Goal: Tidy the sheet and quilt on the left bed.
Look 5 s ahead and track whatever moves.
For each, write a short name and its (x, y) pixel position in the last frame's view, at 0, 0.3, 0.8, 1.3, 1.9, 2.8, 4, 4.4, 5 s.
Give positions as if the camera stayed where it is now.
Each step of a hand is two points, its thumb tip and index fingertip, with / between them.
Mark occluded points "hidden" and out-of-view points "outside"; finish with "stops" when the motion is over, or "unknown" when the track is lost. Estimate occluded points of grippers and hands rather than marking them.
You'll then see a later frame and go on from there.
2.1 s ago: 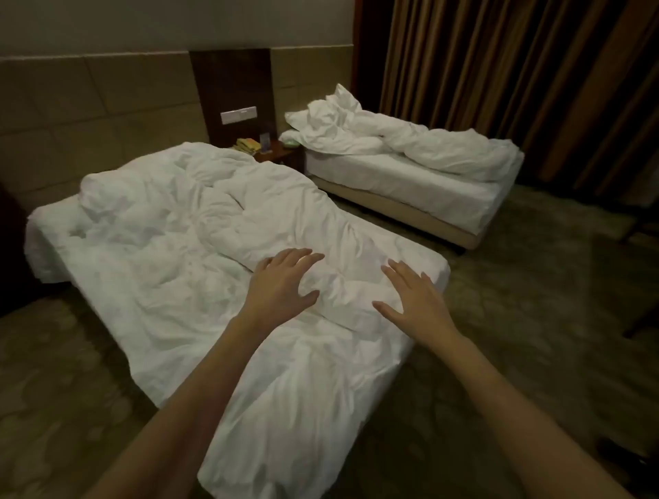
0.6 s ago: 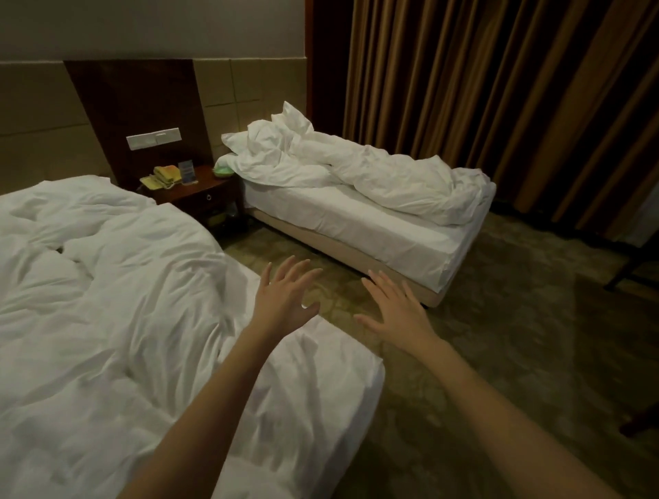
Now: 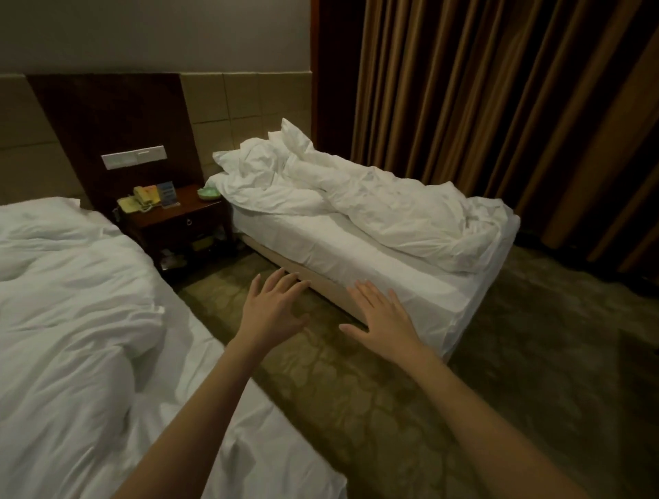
white quilt: (62, 329) (62, 329) (62, 329) (62, 329) (62, 329) (62, 329) outside (17, 241) outside
left hand: (312, 311)/(311, 274) (337, 261)/(331, 235) (300, 230)/(291, 211) (217, 186)/(207, 174) (151, 175)/(140, 167) (60, 197)/(47, 193) (49, 211)/(48, 212) (37, 179)/(36, 181) (37, 191)/(32, 194)
right hand: (339, 320)/(349, 281) (365, 264)/(361, 237) (323, 231)/(316, 211) (236, 187)/(232, 173) (170, 171)/(162, 163) (81, 195)/(74, 192) (78, 210)/(81, 212) (69, 177)/(71, 177) (48, 199)/(51, 195)

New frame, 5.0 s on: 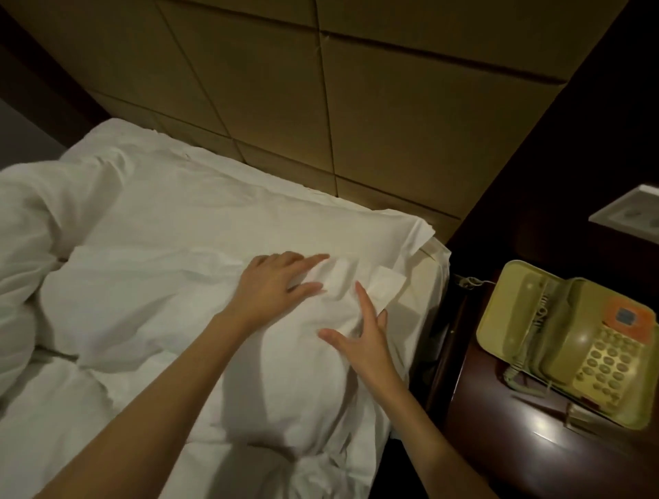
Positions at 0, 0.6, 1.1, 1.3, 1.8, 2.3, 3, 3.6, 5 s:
white quilt: (165, 340) (198, 371) (325, 281) (309, 301) (306, 308) (276, 300) (113, 339) (90, 307) (217, 218)
left hand: (322, 279)/(324, 251) (301, 279)/(300, 255) (463, 121)/(446, 104) (434, 205)/(417, 185) (404, 217)/(395, 202) (377, 204)/(374, 190) (124, 226)/(136, 218) (76, 187)/(64, 217) (207, 125)/(201, 127)
right hand: (315, 329)/(356, 280) (337, 306)/(363, 270) (483, 182)/(524, 138) (454, 238)/(480, 210) (418, 250)/(448, 232) (414, 244)/(441, 225) (182, 224)/(203, 191) (143, 209)/(184, 187) (264, 155)/(284, 141)

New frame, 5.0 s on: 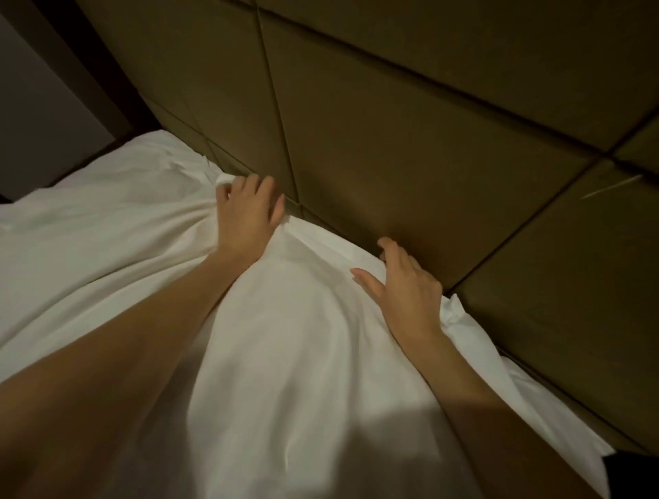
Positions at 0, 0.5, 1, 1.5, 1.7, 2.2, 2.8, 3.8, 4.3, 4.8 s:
white quilt: (257, 350) (327, 430) (466, 468) outside outside outside outside outside outside outside
left hand: (278, 195)/(268, 194) (432, 315)/(425, 298) (548, 284)/(512, 290) (468, 365)/(471, 334) (437, 490)/(445, 429) outside outside outside outside outside
right hand: (352, 266)/(380, 242) (520, 401)/(529, 364) (657, 439)/outside (581, 455)/(576, 419) outside/(527, 474) outside outside outside outside outside

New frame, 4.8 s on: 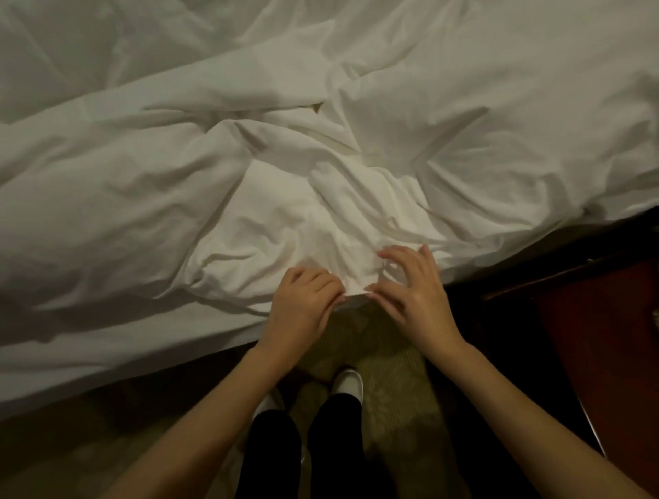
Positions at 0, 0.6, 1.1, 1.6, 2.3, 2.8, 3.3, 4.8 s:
white quilt: (309, 134) (290, 129) (167, 43) (126, 51) outside outside (45, 62) (26, 166)
left hand: (342, 292)/(337, 297) (345, 315)/(346, 301) (173, 124)/(181, 103) (162, 91)/(155, 94) (164, 3)/outside (22, 102)/(24, 61) (88, 199)/(111, 152) (97, 317)/(97, 311)
right hand: (368, 292)/(369, 288) (392, 316)/(394, 290) (286, 163)/(293, 136) (181, 125)/(206, 92) (131, 66)/(160, 39) (54, 153)/(88, 115) (166, 208)/(169, 169) (171, 326)/(170, 312)

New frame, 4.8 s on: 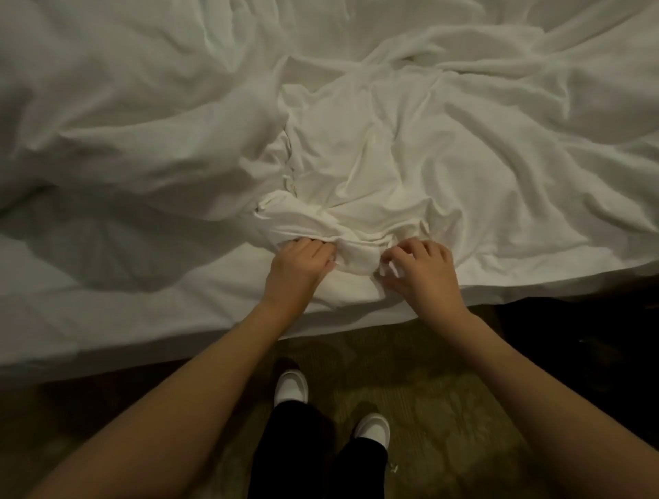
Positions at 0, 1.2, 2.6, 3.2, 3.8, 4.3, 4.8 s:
white quilt: (329, 123) (317, 151) outside outside outside outside outside
left hand: (330, 260)/(327, 256) (330, 273)/(320, 276) (2, 219)/outside (55, 90)/(24, 19) outside (173, 25)/outside (118, 44)/(131, 52)
right hand: (385, 279)/(390, 265) (361, 295)/(363, 274) (45, 236)/(39, 188) (60, 96)/(90, 31) outside outside (151, 76)/(181, 45)

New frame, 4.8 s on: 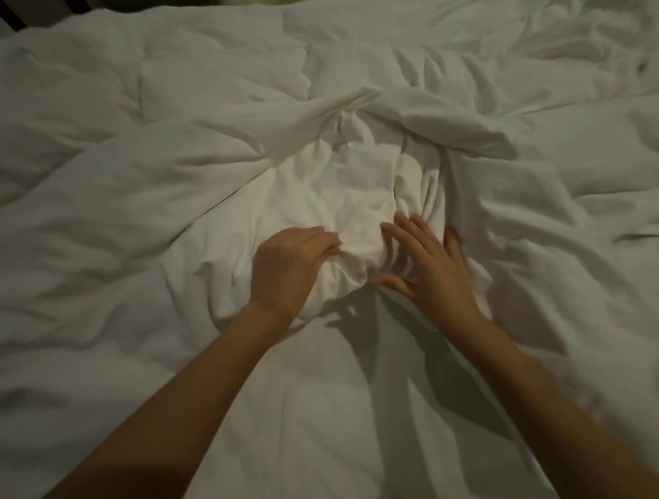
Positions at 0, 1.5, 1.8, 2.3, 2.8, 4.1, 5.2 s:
white quilt: (340, 175) (304, 176) (272, 269) outside (308, 329) (293, 417) (288, 427)
left hand: (339, 246)/(338, 243) (311, 246)/(290, 248) (261, 295)/(275, 283) unknown
right hand: (372, 276)/(385, 227) (364, 376)/(396, 348) outside/(356, 415) outside (320, 480)/(334, 412) outside outside

